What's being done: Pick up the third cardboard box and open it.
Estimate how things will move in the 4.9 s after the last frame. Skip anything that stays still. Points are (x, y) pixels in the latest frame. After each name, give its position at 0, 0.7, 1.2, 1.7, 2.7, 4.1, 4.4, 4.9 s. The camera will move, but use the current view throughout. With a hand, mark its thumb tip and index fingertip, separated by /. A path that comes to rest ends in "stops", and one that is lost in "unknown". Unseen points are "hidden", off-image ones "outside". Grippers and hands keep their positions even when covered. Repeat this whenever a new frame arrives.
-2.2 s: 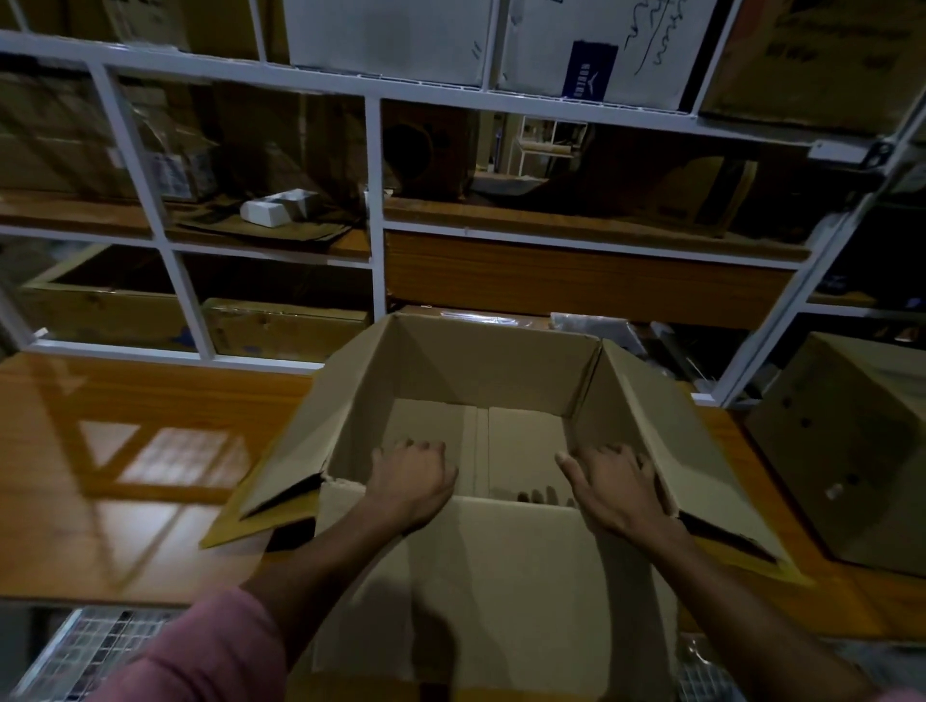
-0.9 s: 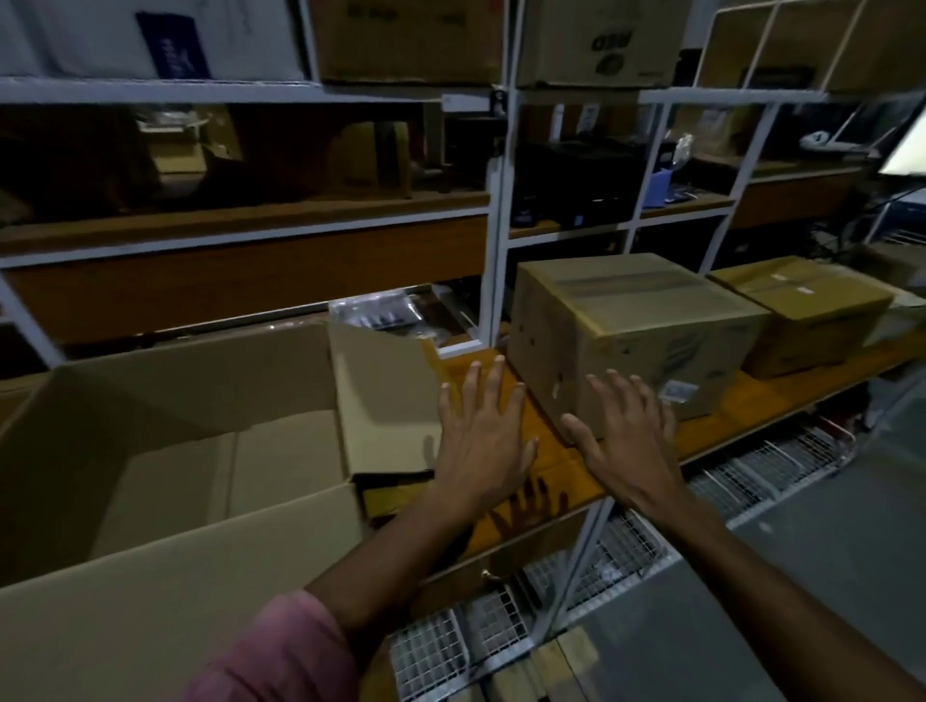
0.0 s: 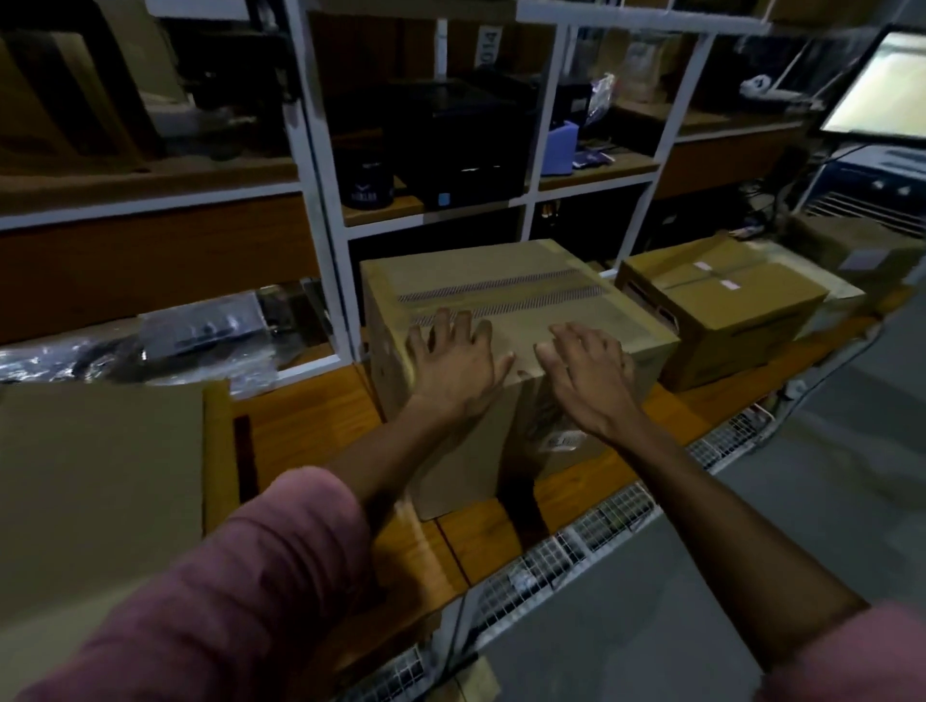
brown Harpic cardboard box: (506, 355) (477, 374) (427, 335) (407, 360) (407, 372) (447, 383) (452, 387) (469, 397)
left hand: (509, 351)/(482, 321) (473, 348)/(427, 324) (455, 418)/(381, 351) (423, 469)/(334, 398) (355, 355)/(290, 321) (389, 442)/(347, 413) (376, 432)/(335, 403) (389, 278)/(371, 318)
right hand: (548, 346)/(554, 326) (574, 320)/(580, 298) (546, 379)/(559, 336) (516, 434)/(543, 363) (494, 321)/(508, 283) (461, 422)/(450, 383) (440, 384)/(439, 358) (474, 275)/(486, 289)

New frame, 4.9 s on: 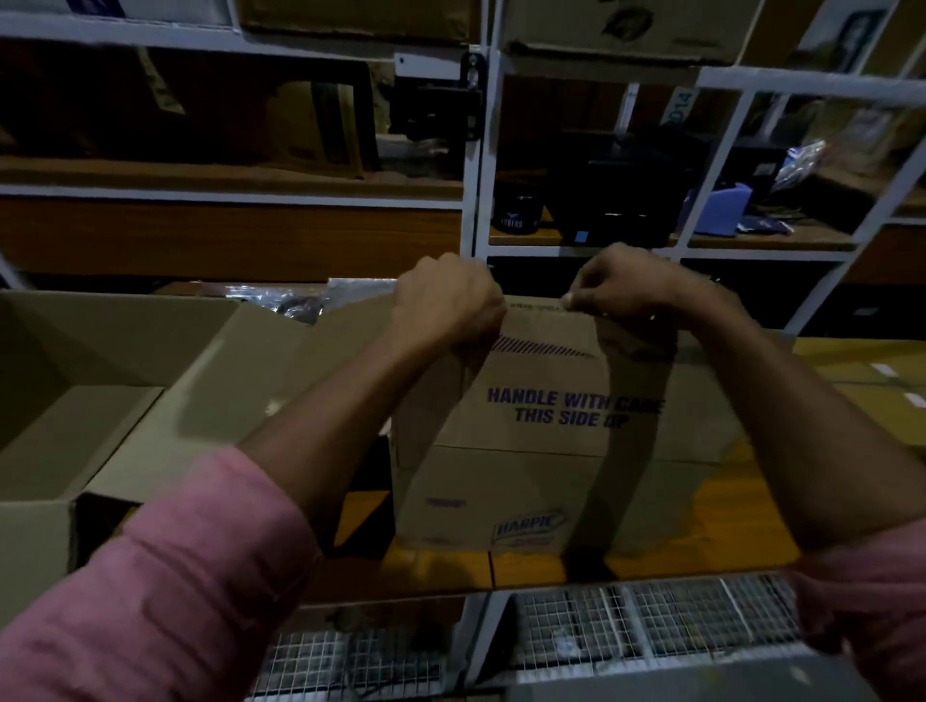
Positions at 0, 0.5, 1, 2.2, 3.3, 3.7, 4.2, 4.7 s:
brown Harpic cardboard box: (557, 427) (537, 433) (532, 450) (505, 473) (503, 436) (483, 466) (495, 461) (503, 466)
left hand: (492, 278)/(468, 305) (517, 457)/(499, 440) (510, 492)/(485, 455) (496, 402)/(488, 358) (497, 385)/(489, 386) (526, 444)/(542, 391) (600, 469)/(592, 435) (607, 476)/(593, 464)
right hand: (564, 294)/(572, 309) (527, 465)/(521, 449) (527, 484)/(529, 456) (517, 383)/(527, 329) (517, 375)/(524, 370) (513, 483)/(506, 447) (629, 449)/(634, 402) (659, 475)/(663, 419)

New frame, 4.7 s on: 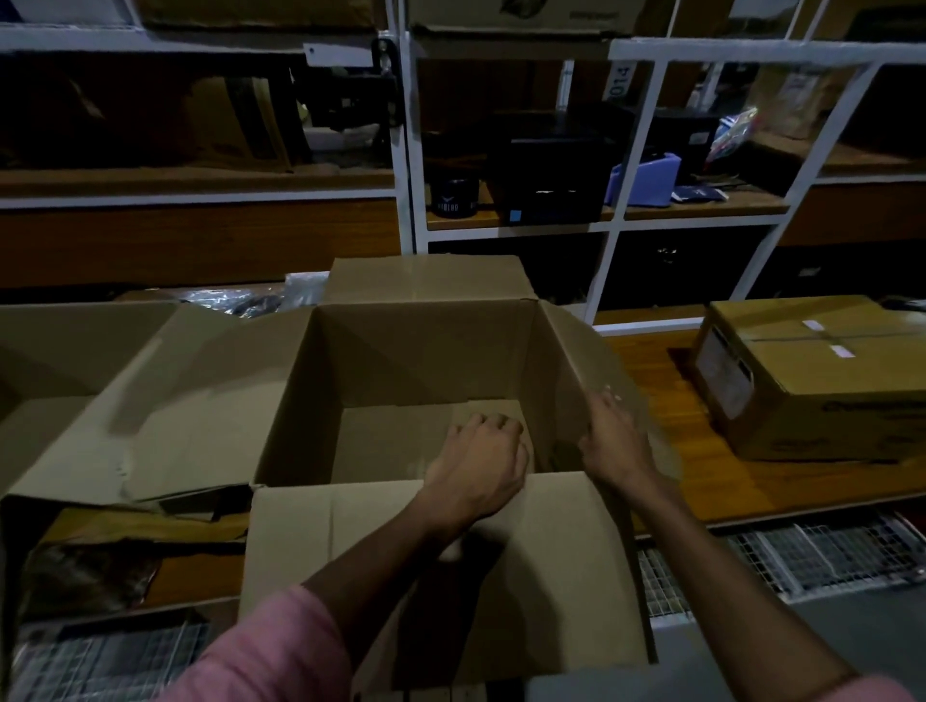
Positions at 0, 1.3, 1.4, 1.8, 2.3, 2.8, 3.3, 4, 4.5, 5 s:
brown Harpic cardboard box: (431, 441) (429, 448) (434, 445) (454, 450) (126, 357) outside outside outside outside outside
left hand: (522, 441)/(516, 433) (356, 568)/(308, 467) (359, 569)/(309, 469) (360, 579)/(307, 456) outside outside outside outside outside outside
right hand: (582, 439)/(585, 385) (515, 564)/(561, 468) (523, 568)/(562, 471) (565, 613)/(608, 478) (279, 618)/(363, 411) outside outside outside outside outside

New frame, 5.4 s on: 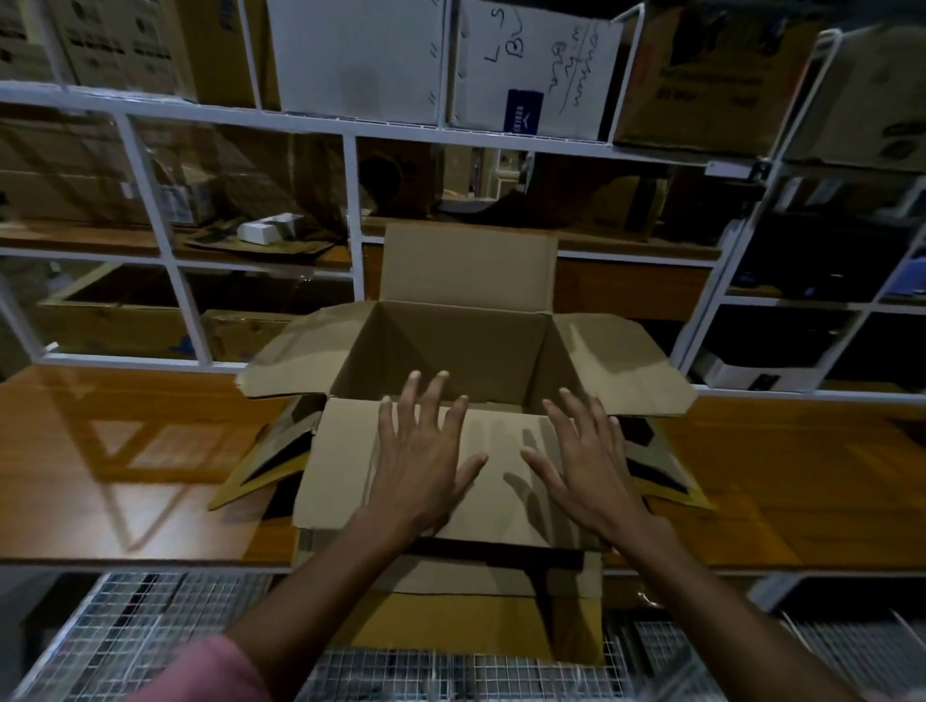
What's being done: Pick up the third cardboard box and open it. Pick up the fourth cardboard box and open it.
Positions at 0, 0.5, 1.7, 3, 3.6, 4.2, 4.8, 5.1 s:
yellow-brown Crompton cardboard box: outside outside outside outside outside outside (847, 438) (835, 443)
left hand: (486, 451)/(462, 396) (620, 439)/(594, 380) outside outside outside outside (923, 462)/(889, 439) (903, 458)/(868, 442)
right hand: (530, 445)/(546, 398) (643, 441)/(659, 398) outside outside outside outside outside (907, 445)/(899, 434)

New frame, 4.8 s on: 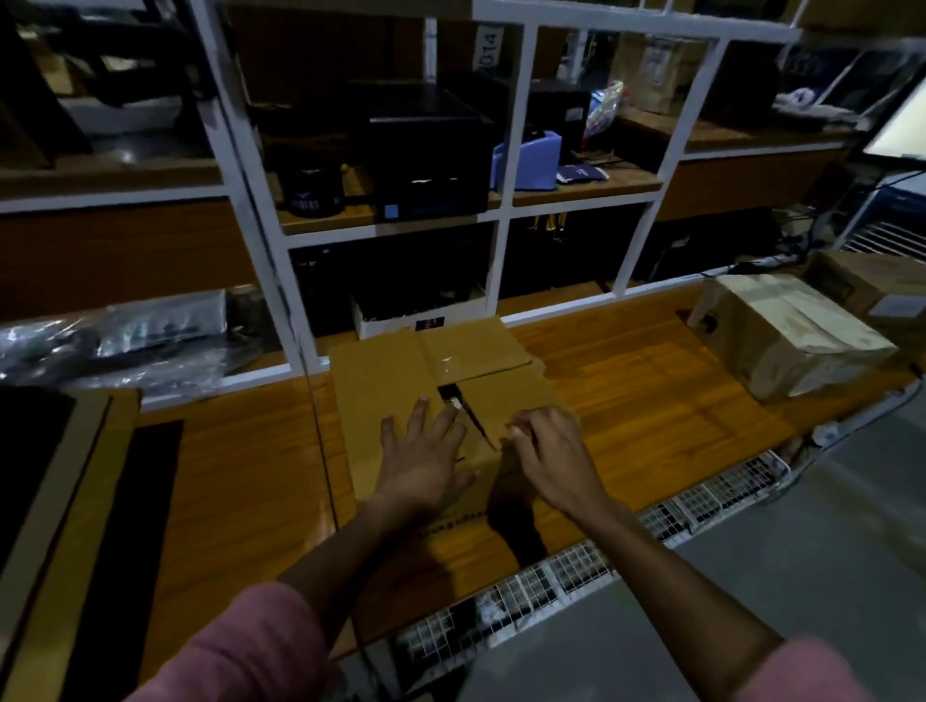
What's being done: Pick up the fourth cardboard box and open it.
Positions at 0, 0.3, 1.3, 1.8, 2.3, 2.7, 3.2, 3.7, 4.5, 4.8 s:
yellow-brown Crompton cardboard box: (449, 420) (423, 436) (405, 481) (381, 491) (354, 472) (345, 467) (330, 483) (357, 428) (364, 431) (355, 431)
left hand: (479, 466)/(461, 429) (445, 476)/(426, 448) (383, 500)/(388, 465) (271, 485)/(260, 484) (272, 477)/(265, 441) (287, 482)/(273, 438) (306, 479)/(306, 452) (315, 410)/(289, 353) (308, 422)/(293, 393) (332, 473)/(320, 452)
right hand: (515, 428)/(516, 425) (458, 449)/(473, 418) (427, 494)/(448, 461) (418, 481)/(433, 451) (417, 483)/(428, 448) (415, 482)/(425, 445) (351, 484)/(356, 450) (361, 389)/(362, 338) (363, 384)/(362, 361) (348, 441)/(360, 418)

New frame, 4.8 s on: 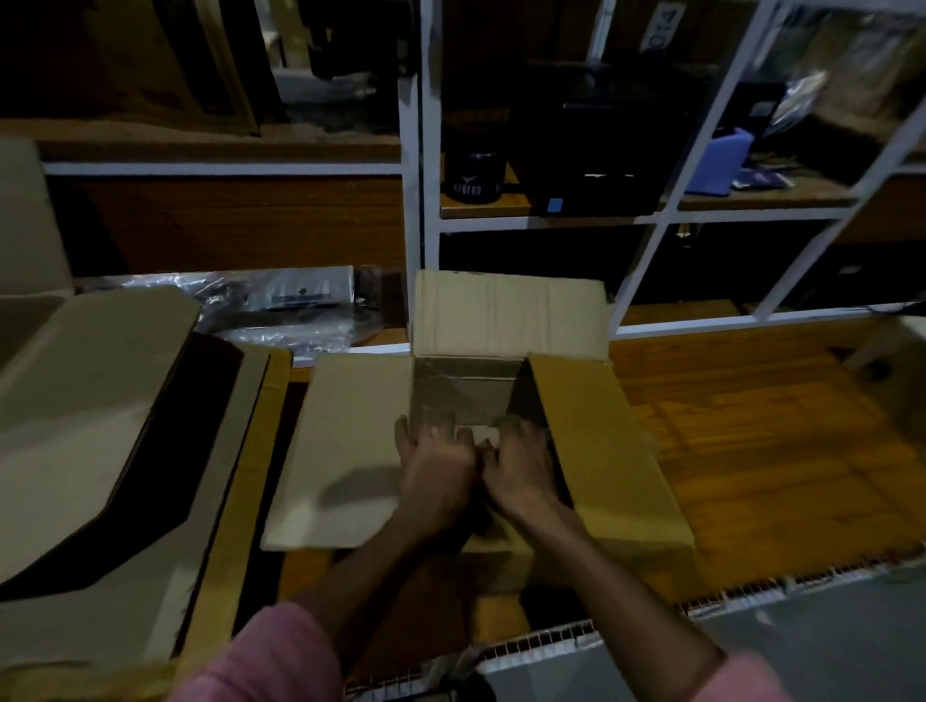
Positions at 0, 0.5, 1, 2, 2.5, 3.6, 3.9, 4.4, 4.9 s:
yellow-brown Crompton cardboard box: (521, 441) (524, 465) (539, 462) (566, 494) (546, 505) (543, 498) (545, 488) (566, 498) (621, 455)
left hand: (470, 471)/(456, 446) (494, 520)/(469, 493) (487, 494)/(459, 469) (527, 419)/(504, 440) (533, 558)/(499, 557) (512, 611)/(461, 529) (521, 622)/(480, 498) (523, 633)/(507, 479) (535, 591)/(548, 452)
right hand: (490, 442)/(498, 418) (643, 486)/(665, 450) (659, 472)/(661, 474) (601, 424)/(610, 448) (570, 576)/(570, 561) (601, 621)/(647, 547) (612, 617)/(648, 512) (639, 636)/(685, 493) (681, 600)/(761, 461)

